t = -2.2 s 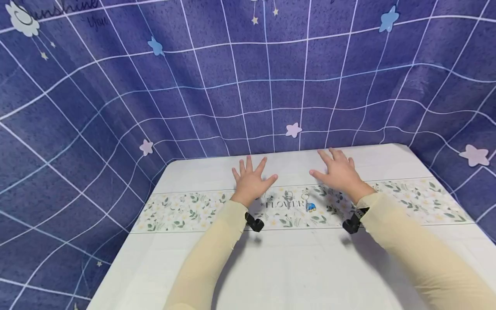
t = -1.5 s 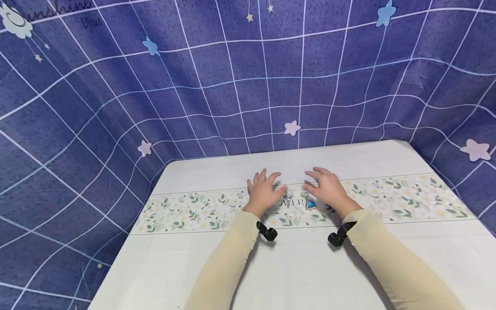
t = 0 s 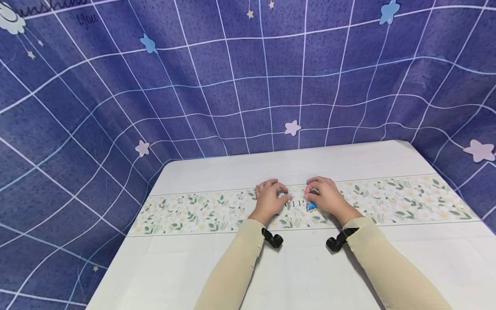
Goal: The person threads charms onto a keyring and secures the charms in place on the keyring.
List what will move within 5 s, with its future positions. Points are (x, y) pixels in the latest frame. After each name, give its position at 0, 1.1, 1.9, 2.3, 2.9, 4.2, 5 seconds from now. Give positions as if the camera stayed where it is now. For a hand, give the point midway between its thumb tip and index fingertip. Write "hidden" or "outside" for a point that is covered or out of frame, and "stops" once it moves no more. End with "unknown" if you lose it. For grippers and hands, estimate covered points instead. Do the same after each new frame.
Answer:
small metal key on a ring: (288, 198) (288, 197) (290, 184) (290, 181) stops
blue charm on a keyring: (310, 204) (308, 200) (304, 183) (305, 180) (301, 179) (297, 182) (296, 181)
left hand: (282, 194) (282, 191) (283, 179) stops
right hand: (301, 195) (301, 192) (300, 178) (299, 173) (297, 172) (292, 175) (291, 175)

